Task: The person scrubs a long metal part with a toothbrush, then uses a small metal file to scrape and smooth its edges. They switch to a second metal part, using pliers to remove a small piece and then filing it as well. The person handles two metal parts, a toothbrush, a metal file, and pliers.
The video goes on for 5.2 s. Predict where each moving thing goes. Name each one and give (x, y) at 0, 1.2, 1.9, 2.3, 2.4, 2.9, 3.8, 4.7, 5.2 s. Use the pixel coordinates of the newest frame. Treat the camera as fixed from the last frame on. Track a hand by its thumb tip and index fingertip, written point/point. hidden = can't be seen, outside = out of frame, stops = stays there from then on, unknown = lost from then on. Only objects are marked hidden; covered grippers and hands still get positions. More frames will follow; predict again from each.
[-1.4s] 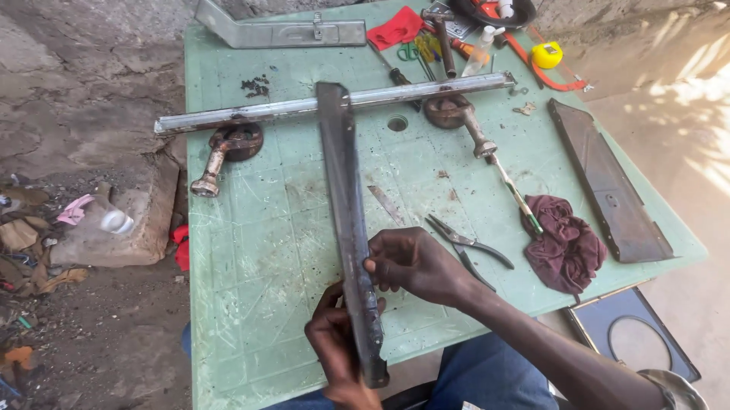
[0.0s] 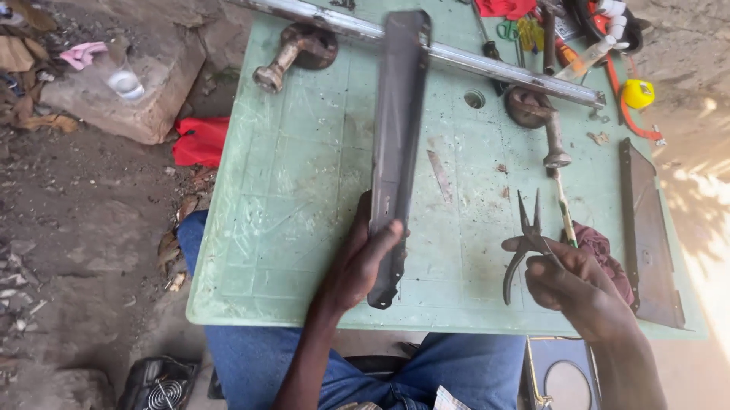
long dark metal panel: (396, 159) (390, 182) (409, 200) (432, 199) (437, 197) (450, 188) (432, 188) (417, 195) (420, 196)
needle-nose pliers: (532, 241) (478, 285) (412, 285) (417, 280) (420, 280) (421, 275) (412, 278) (420, 275) (420, 276)
left hand: (396, 227)/(404, 198) (360, 217)/(350, 229) (370, 229)/(355, 241) (367, 258)/(385, 257) (371, 256)/(382, 256) (369, 259)/(401, 245) (362, 250)/(377, 252) (353, 259)/(353, 249) (353, 258)/(362, 258)
right hand: (533, 267)/(506, 257) (476, 302)/(453, 293) (429, 300)/(424, 298) (431, 300)/(417, 264) (432, 299)/(418, 259) (435, 302)/(415, 254) (426, 303)/(410, 260) (438, 300)/(419, 260) (445, 306)/(417, 259)

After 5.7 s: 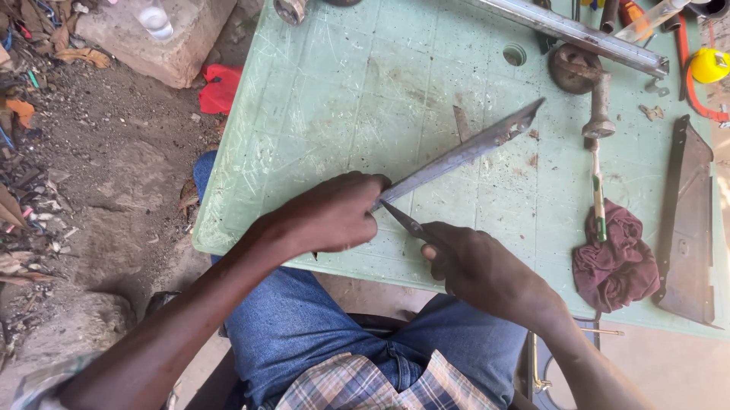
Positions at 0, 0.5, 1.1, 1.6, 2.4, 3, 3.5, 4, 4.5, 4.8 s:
long dark metal panel: (431, 173) (418, 154) (413, 152) (428, 172) (349, 117) (353, 134) (349, 130) (405, 172) (438, 175) (415, 169)
needle-nose pliers: (414, 228) (426, 221) (416, 234) (412, 228) (452, 220) (448, 225) (455, 216) (452, 210) (447, 216) (469, 200)
left hand: (350, 213)/(377, 199) (351, 211)/(367, 194) (337, 213)/(360, 192) (353, 231)/(381, 195) (318, 167)/(329, 146) (330, 185)/(331, 138) (340, 146)/(356, 143) (395, 195)/(408, 154) (402, 234)/(431, 153) (397, 207)/(414, 148)
right hand: (434, 250)/(420, 231) (436, 245)/(427, 218) (427, 254)/(415, 223) (430, 248)/(414, 233) (464, 246)/(447, 218) (460, 244)/(443, 219) (467, 238)/(449, 238) (461, 238)/(454, 191) (448, 242)/(448, 196) (473, 229)/(472, 180)

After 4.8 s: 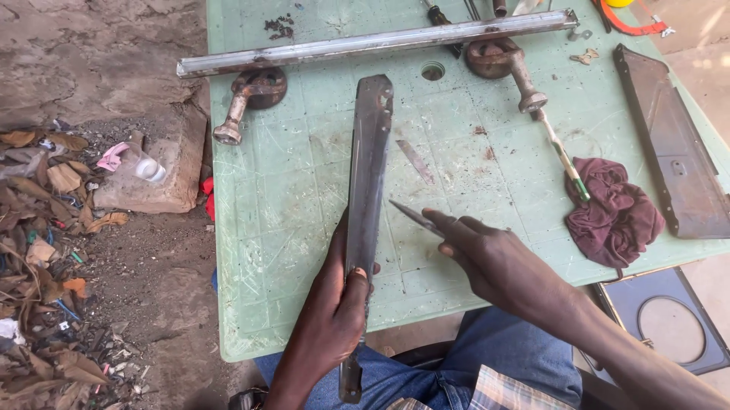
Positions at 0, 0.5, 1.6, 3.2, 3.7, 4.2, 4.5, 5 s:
long dark metal panel: (364, 228) (367, 233) (405, 222) hidden (380, 202) (339, 216) (309, 209) (313, 215)
needle-nose pliers: (431, 225) (433, 223) (445, 215) (476, 185) (481, 190) stops
small flat metal file blade: (414, 161) (414, 161) (414, 161) (414, 161) (414, 161) (414, 161) (414, 161) (398, 151)
left hand: (360, 268)/(358, 209) (361, 271)/(367, 222) (389, 299)/(390, 217) unknown
right hand: (443, 251)/(424, 208) (455, 250)/(428, 202) (463, 236)/(444, 212) (472, 214)/(485, 172) (455, 72)/(414, 26) (422, 75)/(405, 42) (409, 163)/(416, 154) (409, 159)/(419, 164)

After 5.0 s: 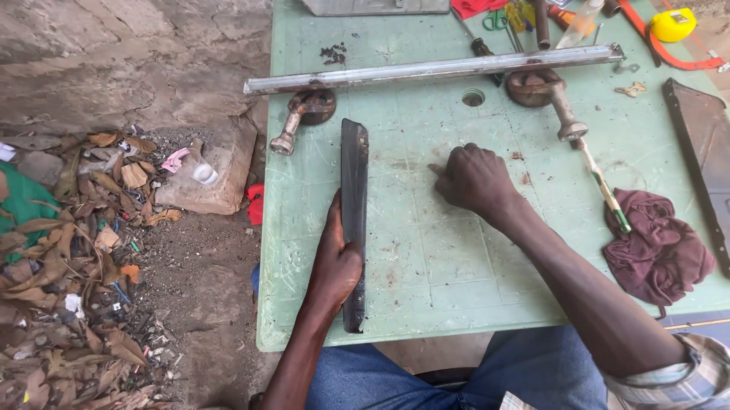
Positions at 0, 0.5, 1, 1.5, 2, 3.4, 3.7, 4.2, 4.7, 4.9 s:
long dark metal panel: (355, 222) (354, 219) (348, 211) (345, 202) (348, 203) (349, 205) (350, 204) (354, 207) (350, 207) (354, 214)
small flat metal file blade: (437, 170) (374, 171) (345, 152) (327, 146) (334, 139) hidden hidden hidden hidden (351, 185)
left hand: (357, 245)/(343, 184) (349, 212)/(338, 185) (341, 211)/(345, 180) (344, 207)/(344, 179) (344, 210)/(344, 183) (338, 212)/(345, 183) (340, 214)/(347, 185) (343, 218)/(349, 187) (333, 218)/(348, 185) (340, 219)/(349, 187)
right hand: (447, 178)/(457, 184) (396, 177)/(388, 170) (374, 168)/(370, 167) (377, 166)/(370, 174) (371, 156)/(371, 162) (377, 178)/(369, 179) (377, 181)/(372, 185) (377, 189)/(372, 189) (376, 219)/(366, 217) (383, 210)/(370, 216)

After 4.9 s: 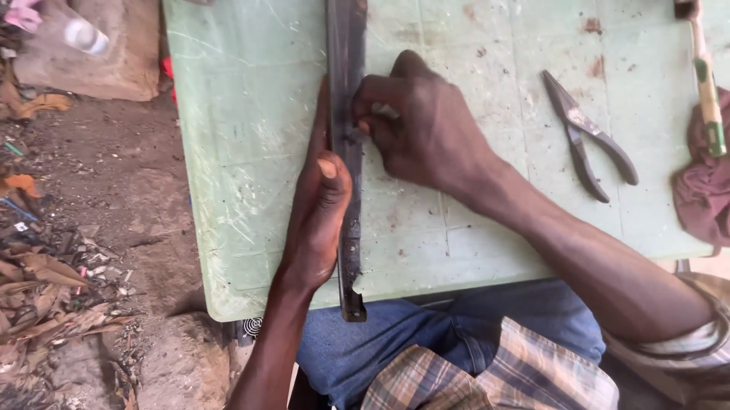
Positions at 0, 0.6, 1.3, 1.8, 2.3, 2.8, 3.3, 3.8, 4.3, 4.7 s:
long dark metal panel: (347, 137) (338, 136) (330, 142) (327, 141) (331, 138) stops
small flat metal file blade: (382, 110) (375, 125) (368, 142) (373, 180) (375, 215) (372, 216) hidden hidden hidden hidden
left hand: (327, 161)/(329, 76) (322, 163)/(333, 152) (314, 166)/(367, 147) (316, 165)/(318, 75) (317, 162)/(323, 80) (314, 164)/(323, 85) (321, 160)/(324, 82) (326, 153)/(325, 77) (316, 154)/(324, 73) (316, 151)/(324, 72)
right hand: (383, 116)/(362, 126) (370, 174)/(362, 174) (381, 149)/(362, 157) (369, 195)/(349, 185) (377, 219)/(360, 221) (364, 237)/(360, 230) (361, 252)/(357, 245) (353, 257)/(357, 251) (357, 268)/(365, 262) (365, 255)/(370, 249)

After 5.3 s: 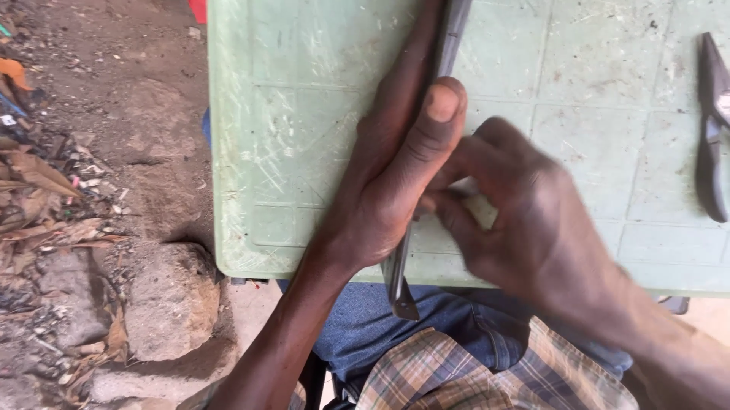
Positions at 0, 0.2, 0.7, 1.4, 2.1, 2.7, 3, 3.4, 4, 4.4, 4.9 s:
long dark metal panel: (446, 66) (442, 71) (445, 74) (432, 160) (432, 173) (449, 150) (451, 133) (469, 108) (519, 72) stops
small flat metal file blade: (459, 186) (459, 188) (447, 211) (476, 162) (493, 70) (476, 42) (467, 27) (543, 21) outside outside outside
left hand: (450, 93)/outside (445, 98)/outside (453, 104)/outside (466, 97)/(496, 4) (457, 107)/(485, 25) (461, 116)/(459, 12) (462, 111)/(442, 1) (474, 110)/outside (552, 129)/outside (569, 128)/outside (575, 125)/outside
right hand: (442, 208)/(437, 200) (442, 208)/(439, 199) (440, 215)/(431, 208) (453, 175)/(443, 170) (492, 83)/(476, 93) (485, 89)/(461, 100) (482, 106)/(459, 115) (562, 15)/(572, 18) outside outside outside

